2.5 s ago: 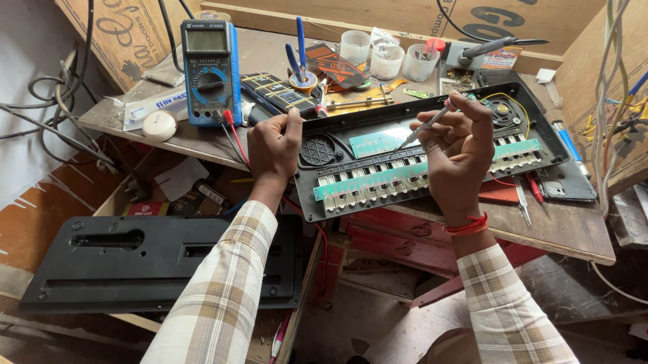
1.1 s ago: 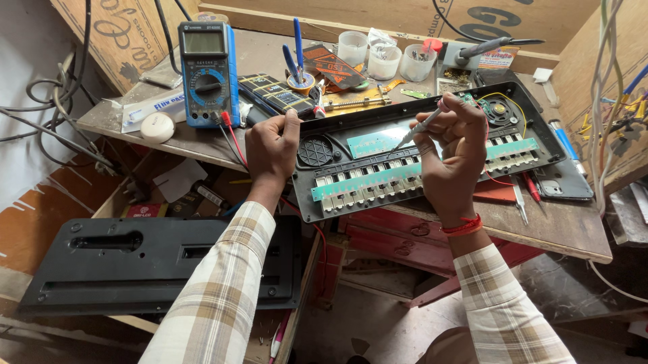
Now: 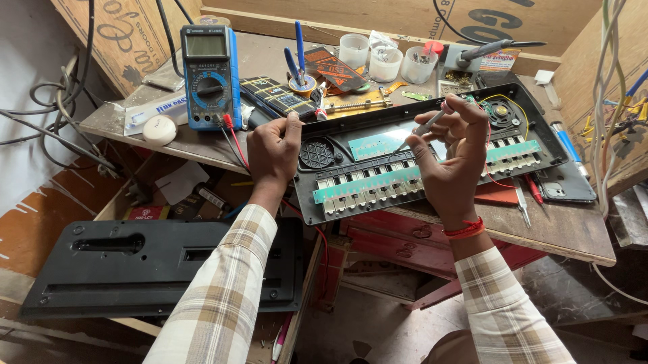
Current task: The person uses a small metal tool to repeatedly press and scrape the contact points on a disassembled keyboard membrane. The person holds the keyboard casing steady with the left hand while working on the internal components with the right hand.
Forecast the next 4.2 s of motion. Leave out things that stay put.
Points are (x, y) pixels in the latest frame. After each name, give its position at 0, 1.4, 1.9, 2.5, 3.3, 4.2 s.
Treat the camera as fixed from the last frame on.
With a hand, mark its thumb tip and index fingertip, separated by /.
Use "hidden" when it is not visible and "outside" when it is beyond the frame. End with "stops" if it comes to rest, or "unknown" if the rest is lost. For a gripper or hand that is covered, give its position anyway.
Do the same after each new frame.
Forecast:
small silver precision screwdriver: (420, 130) (399, 147) (393, 152) (368, 187) (326, 248) (395, 131)
right hand: (410, 138)/(447, 104) (390, 156)/(407, 157) (391, 152)/(391, 154) (287, 336)/(294, 335) (350, 264)/(306, 232) (401, 120)/(429, 91)

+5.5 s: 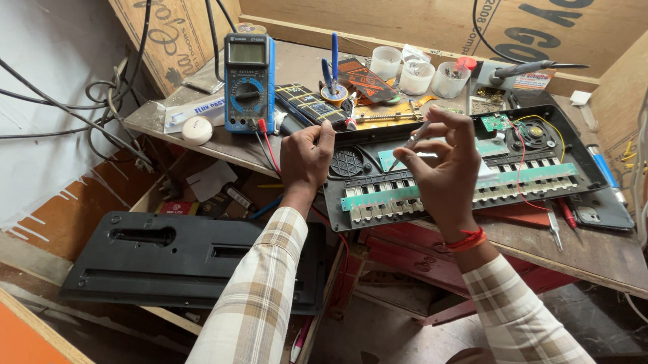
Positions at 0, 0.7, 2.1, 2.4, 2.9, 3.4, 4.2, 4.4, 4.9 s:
small silver precision screwdriver: (409, 145) (408, 144) (394, 140) (412, 149) (415, 145) (395, 141) (392, 196) (395, 199) (417, 194)
right hand: (397, 149)/(430, 116) (402, 151)/(429, 112) (389, 142)/(403, 102) (393, 140)/(436, 122) (411, 140)/(441, 116) (396, 141)/(405, 105) (392, 208)/(403, 218) (399, 211)/(406, 219) (429, 200)/(440, 206)

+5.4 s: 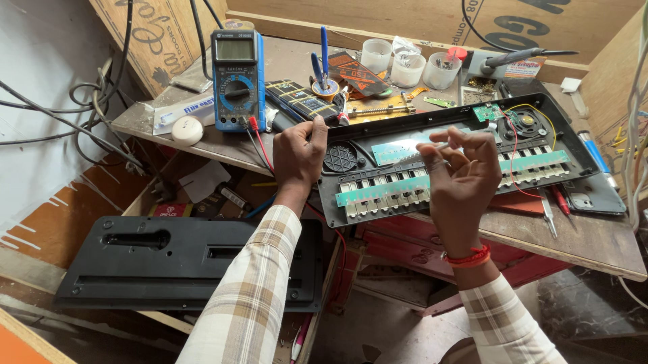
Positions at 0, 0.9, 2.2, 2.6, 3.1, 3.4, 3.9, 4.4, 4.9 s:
small silver precision screwdriver: (420, 154) (406, 137) (409, 134) (405, 136) (390, 145) (388, 145) (389, 139) (376, 141) (378, 140)
right hand: (426, 145)/(449, 131) (397, 139)/(432, 97) (402, 145)/(431, 104) (392, 145)/(432, 107) (380, 154)/(412, 123) (377, 154)/(409, 123) (377, 143)/(407, 118) (379, 149)/(394, 111) (373, 142)/(395, 110)

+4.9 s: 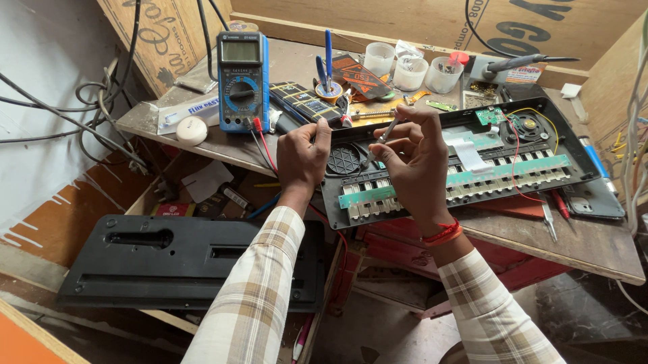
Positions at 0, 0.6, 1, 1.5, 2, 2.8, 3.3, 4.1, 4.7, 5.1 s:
small silver precision screwdriver: (381, 143) (384, 143) (388, 149) (384, 151) (376, 156) (381, 149) (383, 147) (369, 141) (383, 156) (393, 156)
right hand: (375, 145)/(398, 113) (373, 143)/(399, 117) (376, 153)/(407, 128) (377, 153)/(401, 131) (376, 160)/(394, 136) (388, 153)/(401, 123) (379, 147)/(403, 122) (368, 151)/(380, 112) (367, 157)/(394, 144) (383, 155)/(413, 139)

